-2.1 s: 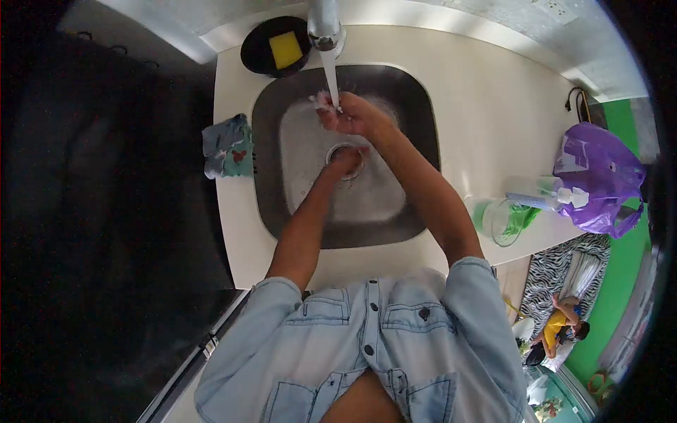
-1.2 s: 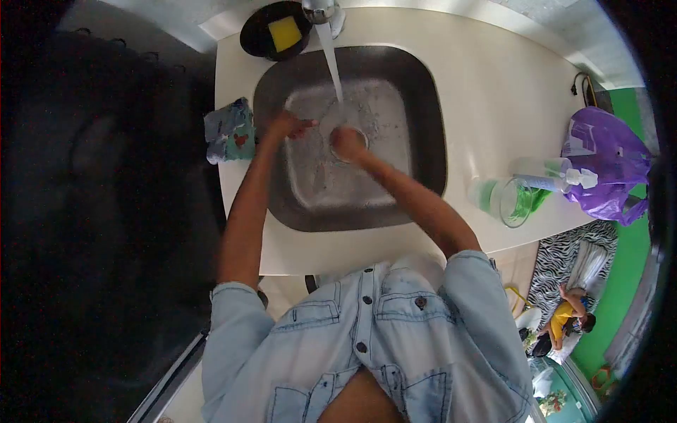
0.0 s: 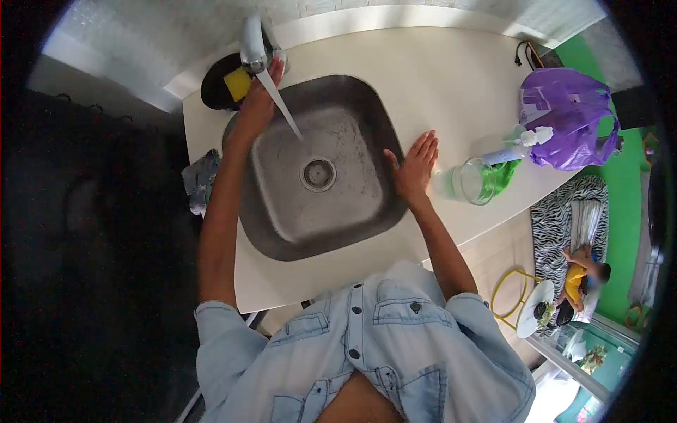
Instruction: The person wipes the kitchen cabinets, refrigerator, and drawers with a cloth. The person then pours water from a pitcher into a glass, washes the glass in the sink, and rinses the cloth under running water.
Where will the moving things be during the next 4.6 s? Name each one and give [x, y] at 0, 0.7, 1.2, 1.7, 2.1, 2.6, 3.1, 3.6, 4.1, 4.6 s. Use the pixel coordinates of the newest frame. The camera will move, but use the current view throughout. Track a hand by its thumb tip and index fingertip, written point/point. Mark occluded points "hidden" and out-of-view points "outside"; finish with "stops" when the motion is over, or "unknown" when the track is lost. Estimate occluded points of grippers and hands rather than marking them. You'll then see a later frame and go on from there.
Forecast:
clear drinking glass: [468, 182] [468, 182] [468, 182] [468, 182] [468, 180] [558, 245] [604, 273] [628, 258] [637, 262] [639, 267]
chrome faucet lever: [278, 59] [280, 62] [286, 71] stops
left hand: [272, 88]/[282, 59] [272, 99]/[281, 65] [205, 228]/[229, 177] [294, 211]/[269, 175] [356, 226]/[339, 204] [399, 261]/[379, 237] [388, 234]/[361, 215] [388, 228]/[364, 208] [389, 228]/[365, 209] [387, 232]/[362, 214]
right hand: [389, 147]/[428, 132] [284, 137]/[286, 139] [272, 207]/[263, 202] [347, 225]/[343, 210] [449, 202]/[478, 166] [549, 272]/[558, 207] [571, 306]/[642, 256] unknown

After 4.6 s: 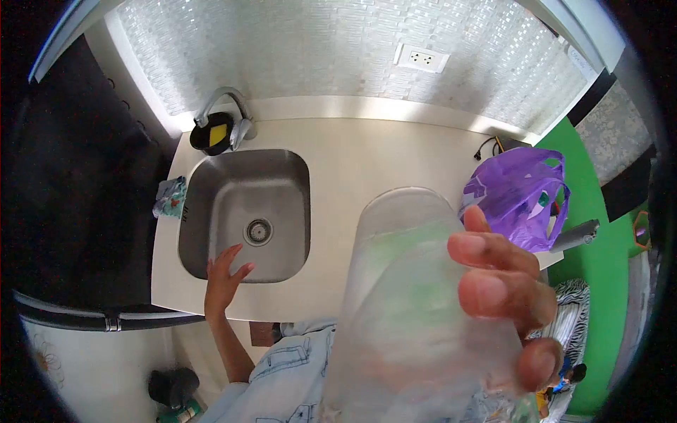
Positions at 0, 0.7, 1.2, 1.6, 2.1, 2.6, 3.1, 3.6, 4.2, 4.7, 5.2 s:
clear drinking glass: [421, 309] [430, 301] [445, 300] [455, 301] [472, 306] [476, 317] [476, 323] [467, 334] [239, 263] [250, 220] [257, 215]
left hand: [252, 267]/[240, 246] [250, 267]/[235, 244] [251, 267]/[234, 241] [251, 268]/[234, 241] [251, 267]/[234, 241] [251, 268]/[234, 242] [251, 268]/[235, 243] [250, 267]/[234, 243] [226, 186]/[230, 179] [236, 143]/[241, 141] [237, 152]/[243, 154]
right hand: [451, 418]/[536, 366] [479, 417]/[567, 385] [487, 418]/[578, 389] outside/[574, 403] unknown

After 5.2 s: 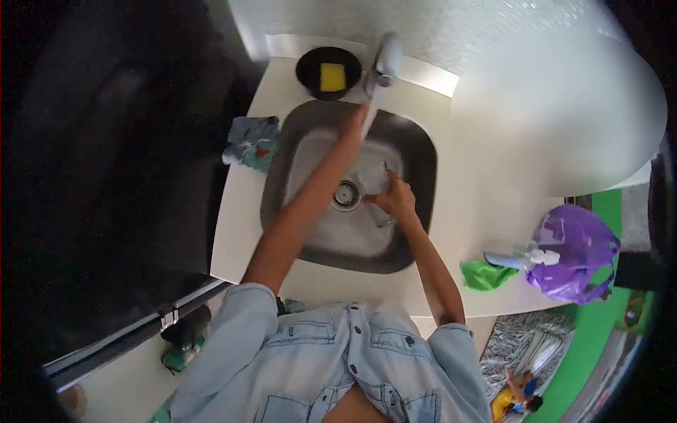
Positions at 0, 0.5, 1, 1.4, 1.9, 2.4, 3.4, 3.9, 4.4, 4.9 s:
clear drinking glass: [378, 195] [345, 171] [343, 175] [354, 189] [350, 182] [352, 187] [363, 159] [338, 167] [336, 162] [369, 167]
yellow sponge: [332, 77] [332, 77] [312, 41] [346, 145] hidden hidden [398, 154] [331, 147] [323, 80] [323, 80]
left hand: [369, 112]/[371, 114] [326, 144]/[346, 150] [330, 154]/[344, 161] [343, 147]/[362, 150] [342, 159]/[355, 161] [343, 167]/[356, 172] [354, 147]/[363, 146] [329, 156]/[338, 154] [331, 158]/[342, 162] [366, 136]/[373, 138]
right hand: [366, 202]/[387, 175] [340, 118]/[344, 117] [310, 59]/[322, 40] [348, 146]/[353, 132] [334, 144]/[341, 147] [339, 148]/[344, 151] [385, 151]/[379, 155] [327, 143]/[339, 140] [327, 147]/[341, 122] [388, 162]/[365, 161]

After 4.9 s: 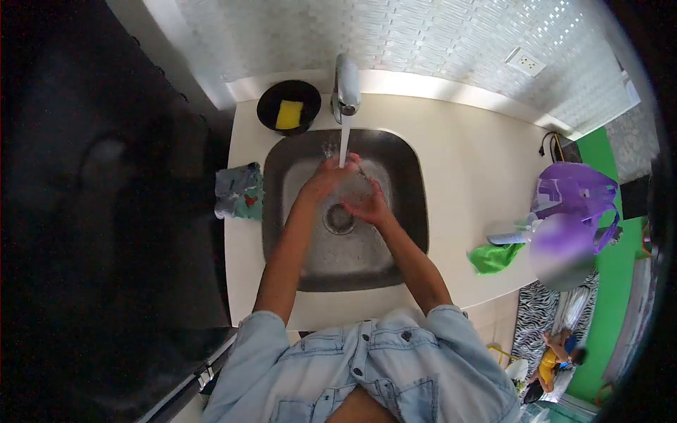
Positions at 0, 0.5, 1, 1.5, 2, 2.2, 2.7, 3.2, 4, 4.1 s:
clear drinking glass: [354, 187] [320, 176] [286, 180] [342, 170] [293, 191] [293, 186] [301, 196] [303, 223] [325, 201] [334, 205]
left hand: [344, 159]/[351, 159] [292, 179]/[303, 174] [301, 184]/[279, 166] [322, 165]/[330, 159] [299, 184]/[294, 175] [311, 195]/[285, 176] [320, 209]/[293, 183] [320, 231]/[301, 209] [329, 211]/[308, 189] [340, 220]/[323, 195]
right hand: [372, 176]/[349, 181] [335, 173]/[327, 152] [331, 146]/[325, 156] [341, 150]/[348, 148] [335, 127]/[330, 119] [349, 142]/[335, 120] [348, 152]/[333, 139] [338, 231]/[332, 194] [342, 217]/[360, 198] [329, 231]/[346, 198]

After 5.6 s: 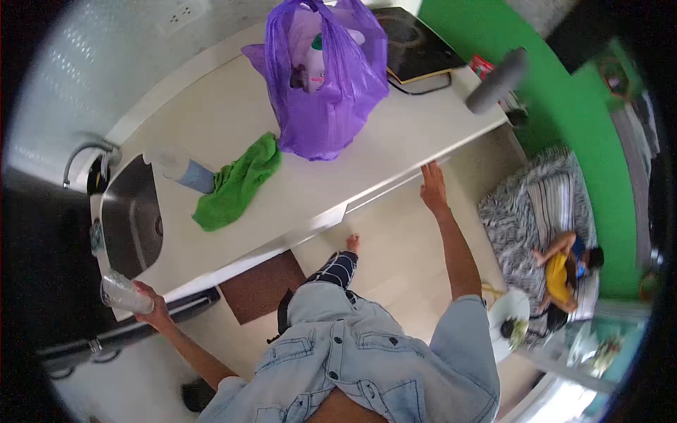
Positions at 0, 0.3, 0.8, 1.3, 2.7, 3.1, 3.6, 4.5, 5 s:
clear drinking glass: [127, 295] [158, 256] [273, 333] [297, 393] [410, 222] [381, 264] [397, 234] [447, 200] [445, 199]
green cloth: [238, 184] [238, 184] [238, 184] [238, 184] [452, 185] [425, 207] [388, 244] [453, 191] [448, 213]
white kitchen drawer: [397, 186] [410, 179] [432, 180] [432, 201] [445, 225] stops
left hand: [130, 305]/[133, 280] [161, 279]/[172, 235] [285, 358]/[284, 306] [318, 404]/[295, 374] [410, 224]/[385, 225] [386, 268]/[359, 279] [413, 238]/[380, 233] [449, 208]/[449, 190] [445, 207]/[446, 188]
right hand: [425, 183]/[423, 161] [426, 176]/[424, 159] [448, 200]/[440, 182] [469, 226]/[456, 219] [449, 182]/[453, 170] [418, 215]/[424, 210] [405, 246]/[399, 246] [456, 191]/[458, 179] [452, 208]/[449, 200]

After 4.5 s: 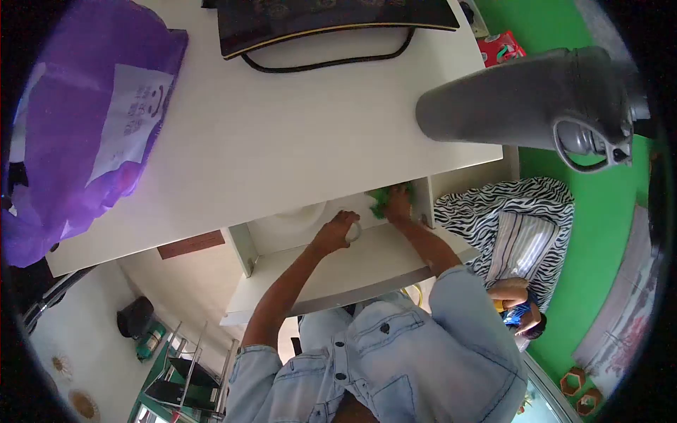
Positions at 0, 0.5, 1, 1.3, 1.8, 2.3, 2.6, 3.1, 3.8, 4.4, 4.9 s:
clear drinking glass: [350, 228] [352, 221] [345, 220] [340, 219] [353, 213] [351, 209] [351, 209] [351, 209] [351, 209] hidden hidden
green cloth: [385, 200] [364, 227] [370, 218] [353, 223] [386, 218] [374, 223] [303, 240] [277, 253] [263, 272] [363, 242] [356, 197]
white kitchen drawer: [344, 259] [344, 259] [344, 259] [344, 259] [344, 259] [344, 259] [344, 259] [344, 259] [332, 246] [320, 200] [310, 166]
left hand: [347, 242]/[356, 218] [346, 233]/[357, 209] [339, 235]/[345, 206] [336, 233]/[338, 206] [346, 221]/[354, 201] [258, 274]/[247, 256] [228, 312]/[216, 301] [247, 322]/[213, 302] [245, 319]/[202, 307] [205, 270]/[171, 267] [294, 216]/[281, 197]
right hand: [385, 205]/[395, 189] [370, 225]/[370, 212] [372, 209]/[371, 202] [338, 218]/[335, 207] [390, 219]/[393, 213] [367, 228]/[369, 223] [300, 247]/[302, 243] [264, 247]/[266, 242] [261, 275]/[262, 270] [356, 233]/[354, 231] [355, 193]/[350, 175]

